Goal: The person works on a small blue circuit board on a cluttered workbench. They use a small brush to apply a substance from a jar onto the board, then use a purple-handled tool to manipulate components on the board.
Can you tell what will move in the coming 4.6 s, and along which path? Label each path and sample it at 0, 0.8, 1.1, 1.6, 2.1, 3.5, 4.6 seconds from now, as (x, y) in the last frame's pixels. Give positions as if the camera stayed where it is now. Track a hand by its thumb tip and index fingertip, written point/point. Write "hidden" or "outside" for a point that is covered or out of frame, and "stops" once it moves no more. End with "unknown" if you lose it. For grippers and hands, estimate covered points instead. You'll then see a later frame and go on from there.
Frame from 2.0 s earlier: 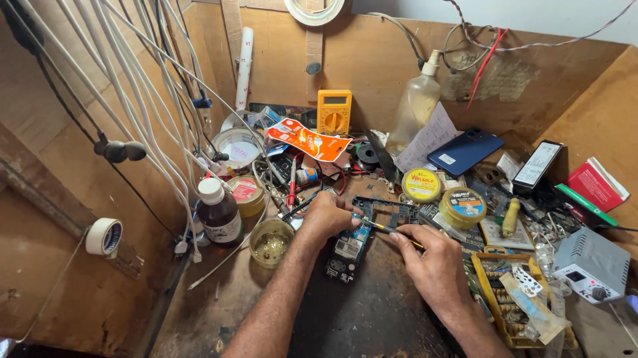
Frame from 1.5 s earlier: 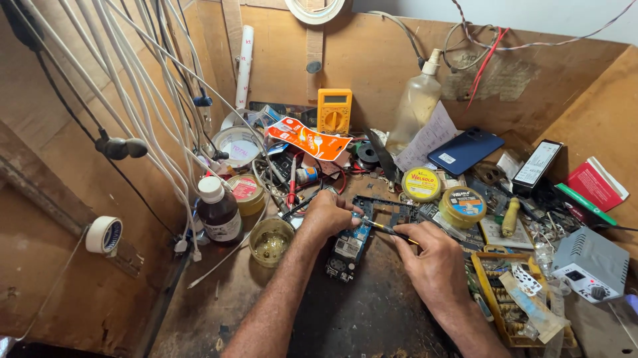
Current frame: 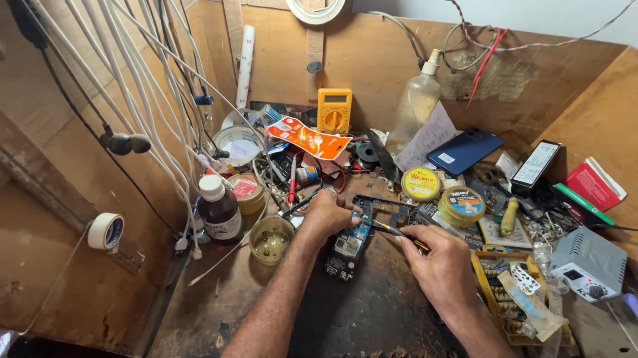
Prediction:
small blue circuit board: (347, 248) (347, 242) (347, 244) (346, 244) (346, 244) (366, 243) (355, 247)
small yellow and black brush: (395, 233) (395, 232) (393, 232) (391, 233) (419, 233) hidden (408, 211)
purple-handled soldering iron: (632, 304) (632, 304) (632, 304) (632, 304) (632, 304) (632, 304) outside
left hand: (357, 222)/(356, 213) (357, 220)/(357, 212) (357, 221)/(357, 213) (357, 221)/(357, 211) (358, 221)/(359, 212) (376, 262)/(347, 217) (607, 299)/(597, 274)
right hand: (400, 241)/(403, 229) (399, 240)/(405, 230) (397, 241)/(403, 231) (394, 241)/(399, 230) (417, 238)/(426, 233) (427, 209)/(438, 202) outside

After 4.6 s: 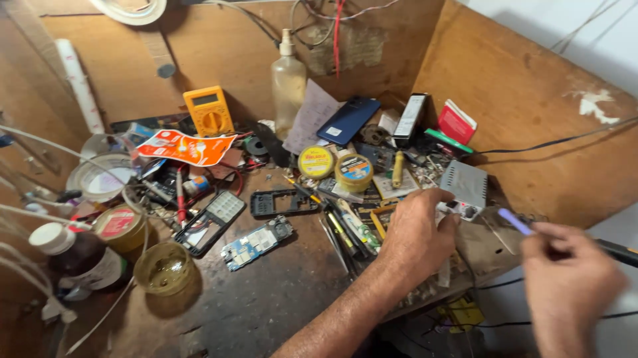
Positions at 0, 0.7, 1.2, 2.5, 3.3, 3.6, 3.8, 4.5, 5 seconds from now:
small blue circuit board: (257, 244) (257, 244) (257, 244) (254, 244) (261, 243) (263, 242) (264, 242) (269, 240) (270, 240)
purple-handled soldering iron: (520, 226) (311, 245) (301, 259) (327, 247) (323, 253) (308, 258) (302, 259) stops
left hand: (454, 221)/(447, 201) (311, 239)/(325, 253) (299, 260)/(312, 265) (239, 267)/(214, 255) (219, 260)/(218, 245) (219, 254)/(219, 244) (222, 252)/(223, 243) (227, 254)/(229, 243) (229, 255)/(232, 246)
right hand: (539, 234)/(540, 228) (358, 280)/(367, 268) (316, 280)/(325, 247) (348, 243)/(325, 245) (323, 251)/(318, 248) (296, 254)/(295, 255) (289, 254)/(282, 248) (280, 262)/(278, 254) (279, 262)/(276, 254)

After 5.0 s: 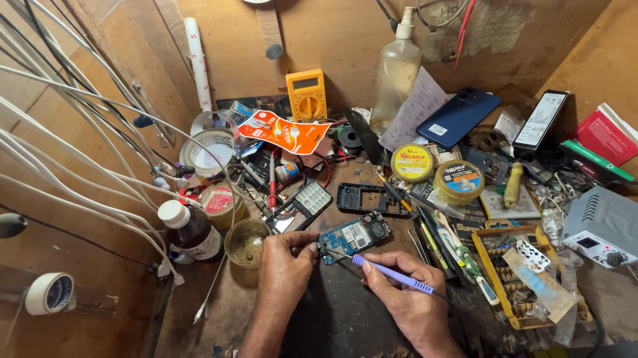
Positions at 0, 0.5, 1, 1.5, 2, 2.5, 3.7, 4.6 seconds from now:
small blue circuit board: (353, 237) (352, 237) (353, 238) (352, 239) (347, 243) (351, 237) (339, 221) (350, 219)
purple-handled soldering iron: (390, 272) (389, 271) (388, 272) (386, 272) (412, 256) (435, 260) (383, 207) (397, 234)
left hand: (313, 246)/(316, 237) (313, 246)/(316, 236) (312, 247)/(316, 235) (311, 248)/(315, 238) (312, 247)/(313, 238) (328, 244)/(321, 234) (311, 226)/(312, 213) (313, 227)/(312, 220)
right hand: (366, 269)/(363, 258) (368, 268)/(363, 258) (367, 268)/(362, 258) (367, 268)/(361, 258) (394, 248)/(388, 243) (421, 246)/(412, 241) (360, 199)/(357, 193) (374, 232)/(373, 235)

